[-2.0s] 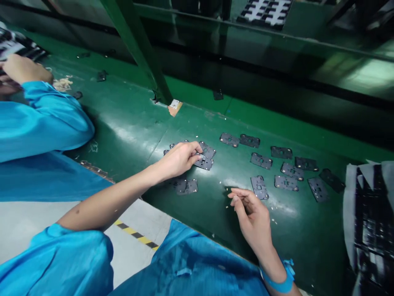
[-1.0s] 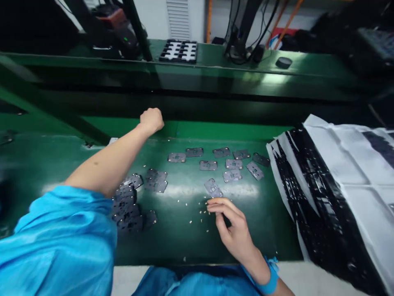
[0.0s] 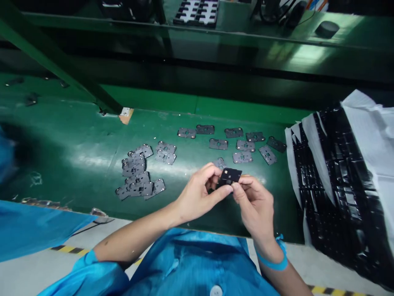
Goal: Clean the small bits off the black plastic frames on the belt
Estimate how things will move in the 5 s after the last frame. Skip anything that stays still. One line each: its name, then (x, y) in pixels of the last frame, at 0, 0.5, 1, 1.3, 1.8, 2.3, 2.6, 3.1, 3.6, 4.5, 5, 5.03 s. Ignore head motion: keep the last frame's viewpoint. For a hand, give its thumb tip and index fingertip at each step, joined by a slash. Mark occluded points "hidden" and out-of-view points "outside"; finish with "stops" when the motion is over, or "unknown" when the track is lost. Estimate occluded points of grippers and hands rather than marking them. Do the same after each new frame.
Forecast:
black plastic frame: (230, 177) (229, 181) (231, 185) (228, 180) (224, 181) (222, 183) (224, 182) (223, 183) (223, 182) (221, 184) stops
left hand: (228, 184)/(219, 187) (223, 187)/(223, 189) (223, 190)/(223, 193) (222, 186)/(215, 190) (214, 172)/(211, 188) (213, 174)/(209, 189) (214, 176)/(211, 189) (212, 173)/(209, 186) (213, 172)/(209, 187) (212, 173)/(208, 189) (209, 174)/(205, 188) (209, 175)/(205, 188)
right hand: (232, 183)/(233, 187) (236, 179)/(231, 179) (238, 182)/(231, 184) (234, 186)/(230, 180) (228, 187)/(223, 189) (227, 189)/(220, 190) (228, 189)/(222, 189) (227, 190)/(220, 189) (227, 189)/(220, 189) (227, 191)/(219, 190) stops

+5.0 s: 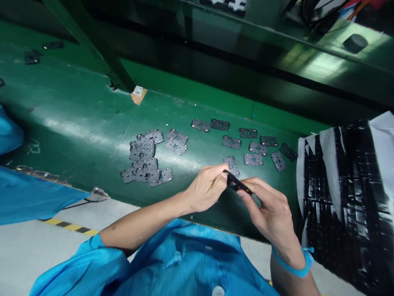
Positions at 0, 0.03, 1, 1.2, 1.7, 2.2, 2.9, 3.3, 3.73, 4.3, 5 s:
black plastic frame: (238, 183) (238, 183) (238, 183) (241, 182) (237, 182) (247, 180) (240, 186) (239, 190) (234, 190) (230, 191) (223, 191)
left hand: (228, 173)/(221, 186) (228, 173)/(221, 186) (227, 177)/(222, 185) (225, 180)/(225, 187) (229, 185)/(228, 178) (243, 187)/(233, 194) (235, 191)/(227, 201) (237, 195)/(228, 204) (226, 185)/(220, 196) (222, 180)/(222, 193) (214, 178)/(211, 193)
right hand: (240, 191)/(234, 189) (240, 191)/(234, 189) (241, 191)/(238, 192) (246, 188)/(243, 192) (254, 190)/(247, 191) (259, 191)/(255, 179) (254, 184)/(247, 179) (253, 185)/(246, 188) (247, 186)/(244, 191) (241, 190)/(238, 191) (230, 197)/(229, 190)

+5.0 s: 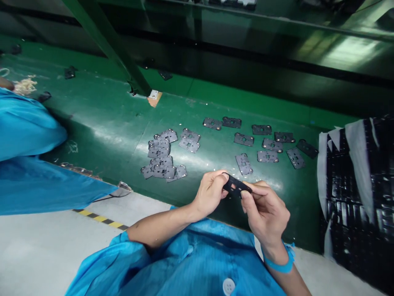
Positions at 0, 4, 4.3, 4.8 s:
black plastic frame: (236, 187) (188, 149) stops
black plastic frame: (148, 63) hidden (214, 116) (231, 151)
black plastic frame: (165, 75) (165, 75) (165, 75) (193, 77)
right hand: (243, 193)/(242, 186) (256, 170)/(252, 173) (248, 168)/(245, 165) (248, 172)/(245, 169)

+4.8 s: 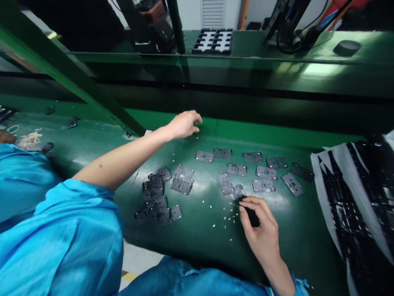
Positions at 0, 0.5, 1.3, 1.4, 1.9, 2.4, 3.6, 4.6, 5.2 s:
black plastic frame: (194, 117) (197, 117) (239, 241) (232, 247) (243, 250) (230, 240) (250, 250) (250, 249) (247, 246)
left hand: (198, 132)/(201, 125) (196, 118)/(196, 117) (240, 241)/(243, 223) (239, 239)/(245, 235) (225, 236)/(238, 228) (237, 235)/(235, 232) (238, 241)/(234, 247) (238, 238)/(232, 245) (237, 236)/(232, 242)
right hand: (244, 209)/(240, 206) (248, 211)/(244, 208) (247, 235)/(247, 221) (248, 237)/(246, 220) (248, 233)/(252, 219) (245, 233)/(233, 224) (258, 232)/(245, 237) (258, 233)/(244, 237) (257, 233)/(242, 235)

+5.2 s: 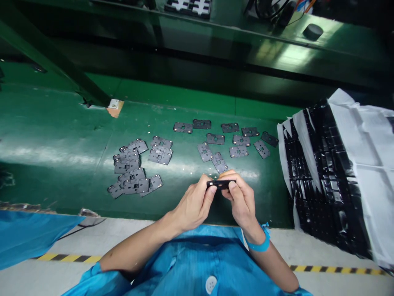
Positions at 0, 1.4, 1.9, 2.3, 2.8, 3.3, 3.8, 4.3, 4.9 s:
black plastic frame: (221, 184) (215, 184) (213, 185) (215, 184) (228, 170) (219, 168) (218, 173) (221, 180) (212, 171)
left hand: (214, 187)/(210, 194) (203, 177)/(203, 192) (203, 178)/(201, 191) (205, 178)/(203, 190) (208, 178)/(212, 180) (215, 170)/(216, 178) (217, 175)/(217, 179) (218, 183)/(214, 194) (208, 174)/(206, 184)
right hand: (231, 181)/(219, 185) (222, 187)/(211, 184) (220, 190)/(208, 184) (222, 188)/(211, 183) (235, 172)/(228, 170) (233, 176)/(226, 172) (232, 175)/(228, 162) (232, 178)/(225, 175) (228, 183)/(225, 180)

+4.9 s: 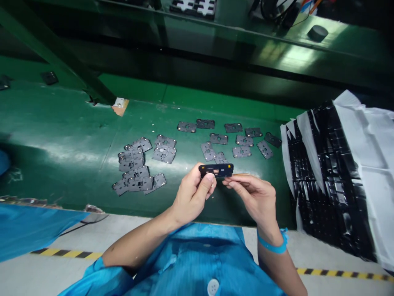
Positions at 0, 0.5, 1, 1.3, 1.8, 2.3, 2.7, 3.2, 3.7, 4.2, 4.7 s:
black plastic frame: (216, 170) (218, 173) (223, 180) (224, 183) (219, 182) (217, 183) (217, 182) (216, 183) (213, 184) (199, 181) (165, 160)
left hand: (213, 173)/(210, 183) (214, 176)/(213, 183) (220, 183)/(216, 192) (220, 185)/(217, 193) (210, 179)/(213, 188) (209, 179)/(210, 189) (208, 179)/(210, 190) (206, 175)/(206, 188) (204, 176)/(203, 192) (190, 176)/(187, 183) (160, 157)/(157, 161)
right hand: (231, 182)/(229, 180) (236, 177)/(230, 169) (234, 178)/(228, 174) (236, 178)/(229, 179) (230, 180)/(224, 180) (227, 180)/(221, 178) (226, 180)/(221, 178) (224, 183)/(218, 179) (221, 181)/(216, 177) (208, 177)/(203, 176) (189, 177)/(188, 175)

